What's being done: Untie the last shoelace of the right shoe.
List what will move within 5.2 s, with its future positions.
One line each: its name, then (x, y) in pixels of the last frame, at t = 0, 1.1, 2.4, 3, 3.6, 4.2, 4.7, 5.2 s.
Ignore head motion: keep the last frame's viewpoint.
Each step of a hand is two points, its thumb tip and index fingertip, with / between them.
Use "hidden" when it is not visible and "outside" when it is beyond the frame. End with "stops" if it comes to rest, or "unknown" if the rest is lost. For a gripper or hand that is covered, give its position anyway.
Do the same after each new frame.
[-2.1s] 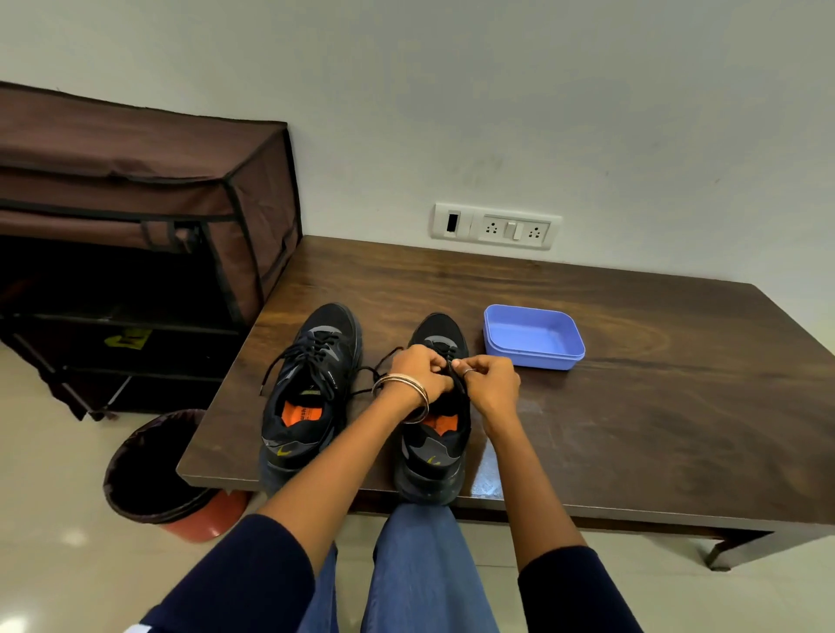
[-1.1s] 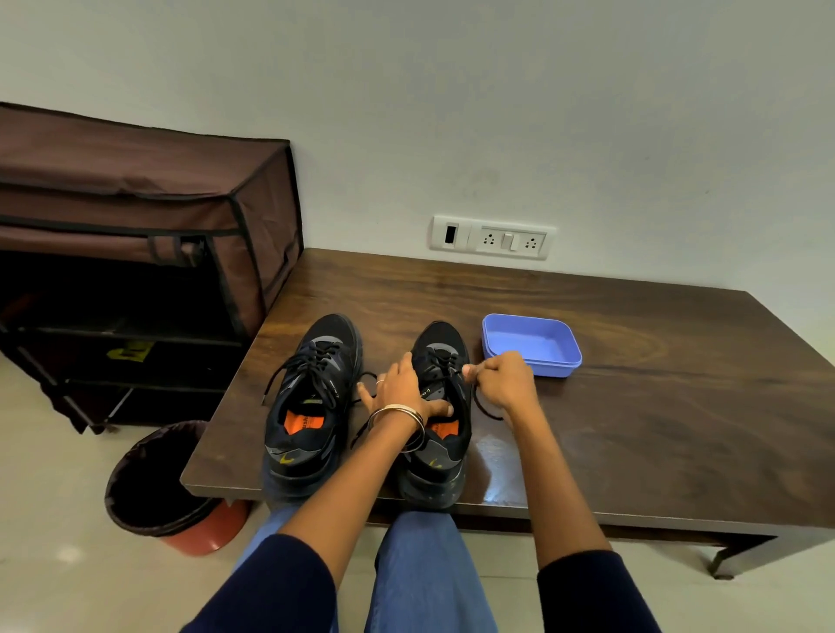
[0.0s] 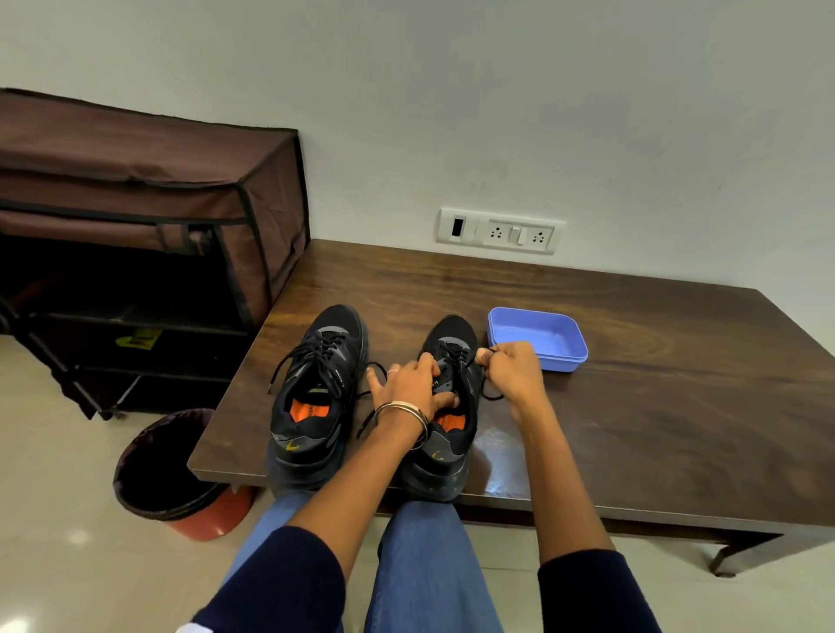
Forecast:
black shoelace: (470, 364) (445, 363) (443, 368) (440, 366) (445, 367) (429, 355) (437, 360) (422, 358)
left hand: (454, 397)/(432, 375) (428, 366)/(429, 358) (428, 372)/(431, 362) (435, 355)/(429, 371) (436, 362)/(433, 372) (365, 283)/(373, 279) (423, 366)/(427, 371) (368, 275)/(378, 271)
right hand: (481, 357)/(487, 369) (460, 364)/(452, 358) (444, 371)/(456, 364) (457, 381)/(457, 363) (457, 374)/(468, 342) (444, 396)/(534, 368) (443, 396)/(527, 370) (449, 397)/(525, 375)

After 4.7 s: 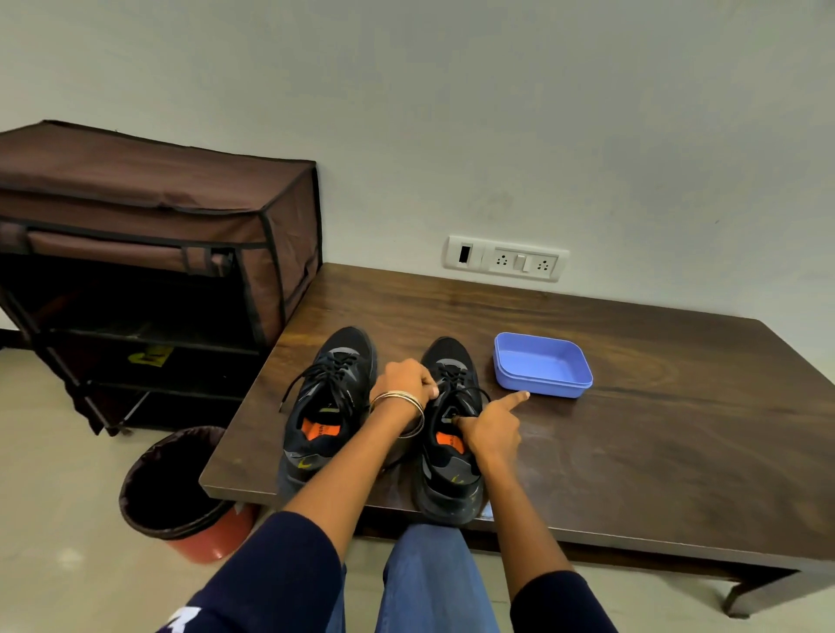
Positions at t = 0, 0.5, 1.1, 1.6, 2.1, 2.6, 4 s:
black shoelace: (446, 382) (433, 379) (436, 388) (443, 388) (445, 387) (449, 373) (461, 375)
left hand: (432, 388)/(435, 393) (382, 299)/(393, 296) (404, 387)/(396, 399) (424, 390)/(424, 405) (419, 398)/(417, 413) (462, 297)/(462, 311) (468, 354)/(468, 354)
right hand: (451, 418)/(534, 395) (457, 419)/(532, 400) (457, 420)/(504, 407) (461, 420)/(496, 408) (468, 421)/(491, 408) (464, 341)/(458, 349) (473, 357)/(478, 364)

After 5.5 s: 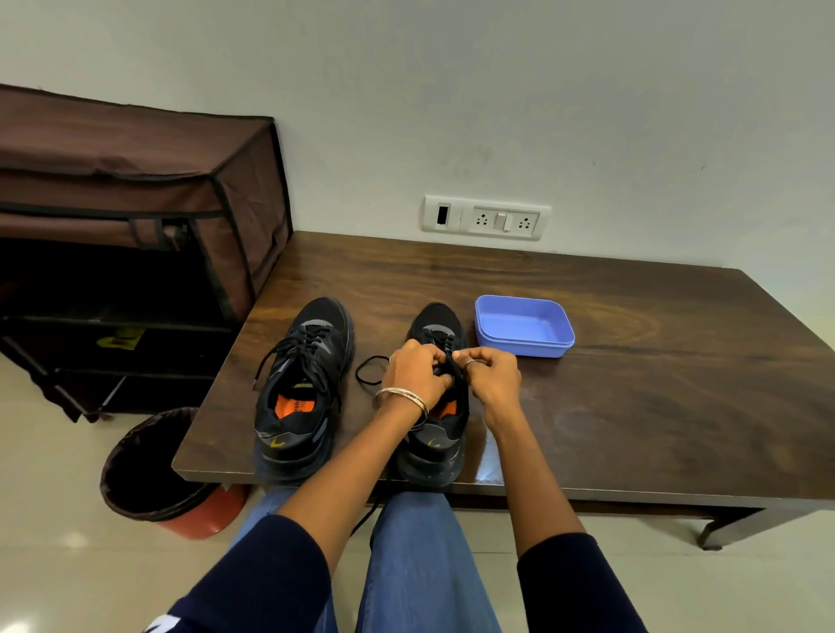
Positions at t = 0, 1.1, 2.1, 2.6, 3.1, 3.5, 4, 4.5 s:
black shoelace: (446, 358) (465, 351) (455, 356) (439, 355) (433, 357) (432, 360) (431, 360) (419, 353)
left hand: (448, 374)/(445, 359) (434, 383)/(409, 332) (438, 368)/(427, 358) (431, 358)/(430, 351) (423, 354)/(423, 351) (419, 355)/(422, 354) (424, 358)/(425, 363) (356, 287)/(359, 288)
right hand: (459, 355)/(453, 357) (587, 293)/(578, 292) (474, 361)/(476, 351) (456, 353)/(447, 350) (445, 360)/(446, 365) (443, 367)/(440, 371) (450, 372)/(441, 342) (431, 399)/(496, 339)

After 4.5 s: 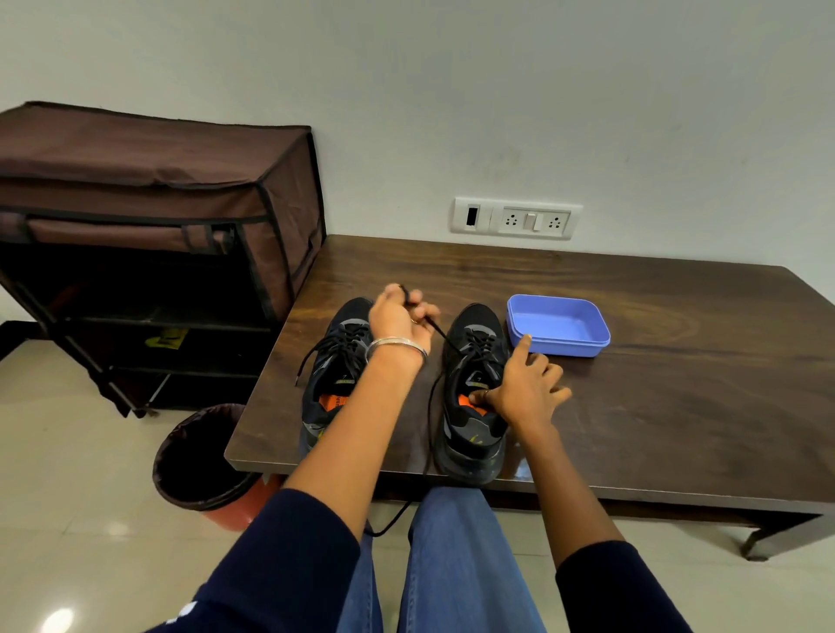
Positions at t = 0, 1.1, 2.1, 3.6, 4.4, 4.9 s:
black shoelace: (459, 350) (457, 348) (462, 350) (482, 359) (487, 364) (488, 366)
left hand: (397, 287)/(401, 287) (439, 287)/(451, 316) (455, 297)/(450, 316) (473, 362)/(472, 369) (477, 366)/(468, 358) (480, 362)/(478, 370)
right hand: (469, 396)/(533, 337) (468, 401)/(520, 344) (466, 404)/(505, 370) (480, 386)/(486, 367) (495, 371)/(495, 353) (491, 375)/(493, 354)

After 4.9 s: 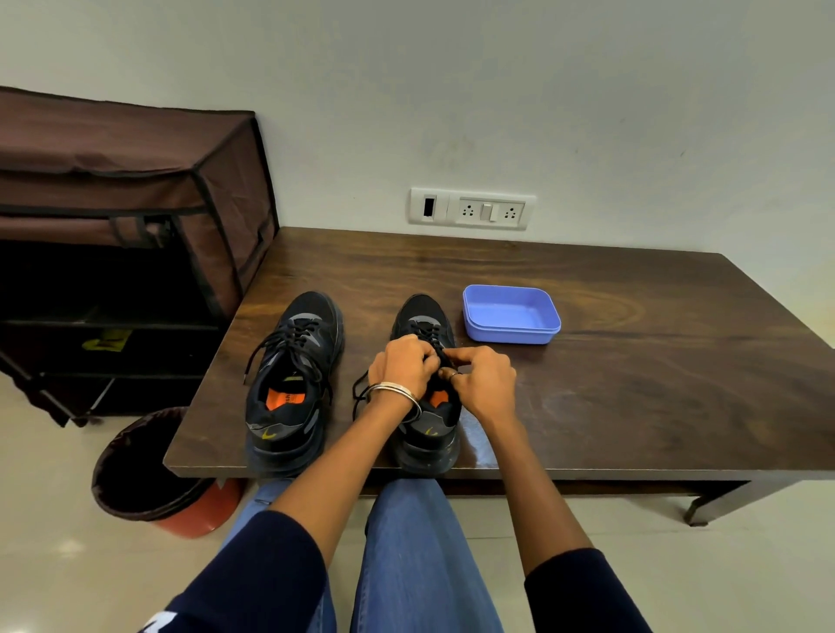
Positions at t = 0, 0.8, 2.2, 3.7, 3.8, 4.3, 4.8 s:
black shoelace: (441, 358) (448, 348) (428, 352) (432, 337) (431, 335) (440, 341) (426, 342)
left hand: (432, 354)/(431, 361) (421, 363)/(428, 335) (400, 355)/(401, 364) (428, 337)/(426, 310) (428, 334)/(427, 315) (435, 336)/(432, 326) (423, 337)/(425, 346)
right hand: (444, 366)/(445, 345) (540, 306)/(537, 305) (471, 365)/(452, 365) (440, 346)/(425, 325) (445, 347)/(423, 322) (454, 356)/(442, 321) (426, 347)/(430, 342)

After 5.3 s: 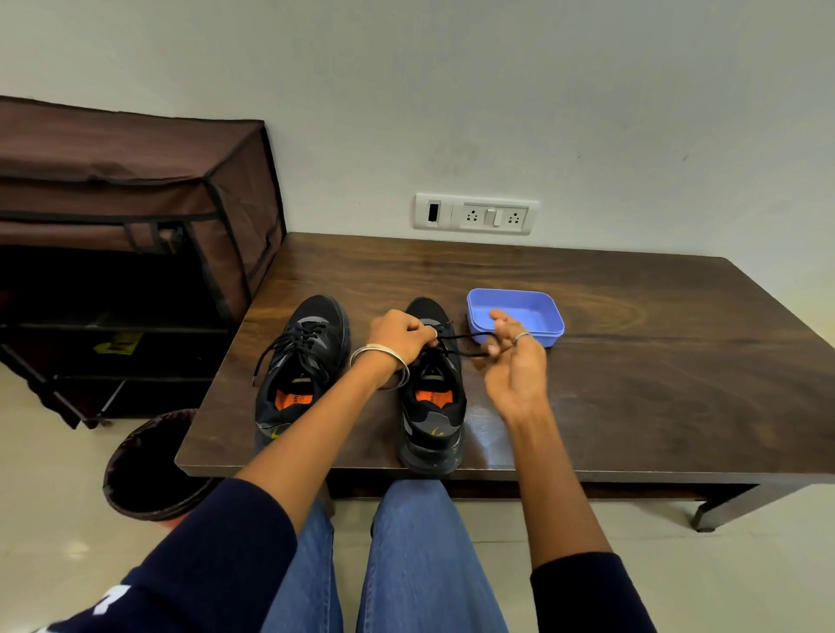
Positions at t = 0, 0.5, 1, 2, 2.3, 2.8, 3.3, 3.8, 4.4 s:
black shoelace: (447, 343) (437, 346) (431, 352) (437, 334) (439, 332) (437, 330) (441, 335) (433, 334) (433, 334)
left hand: (430, 332)/(431, 345) (432, 329)/(424, 346) (399, 343)/(401, 355) (431, 331)/(427, 323) (437, 332)/(427, 326) (439, 333)/(439, 322) (427, 341)/(419, 340) (437, 321)/(434, 333) (405, 315)/(406, 328)
right hand: (502, 329)/(501, 317) (445, 350)/(441, 343) (463, 354)/(462, 363) (445, 333)/(448, 329) (443, 334)/(434, 328) (444, 326)/(440, 323) (448, 321)/(454, 316) (441, 331)/(445, 327) (486, 342)/(473, 347)

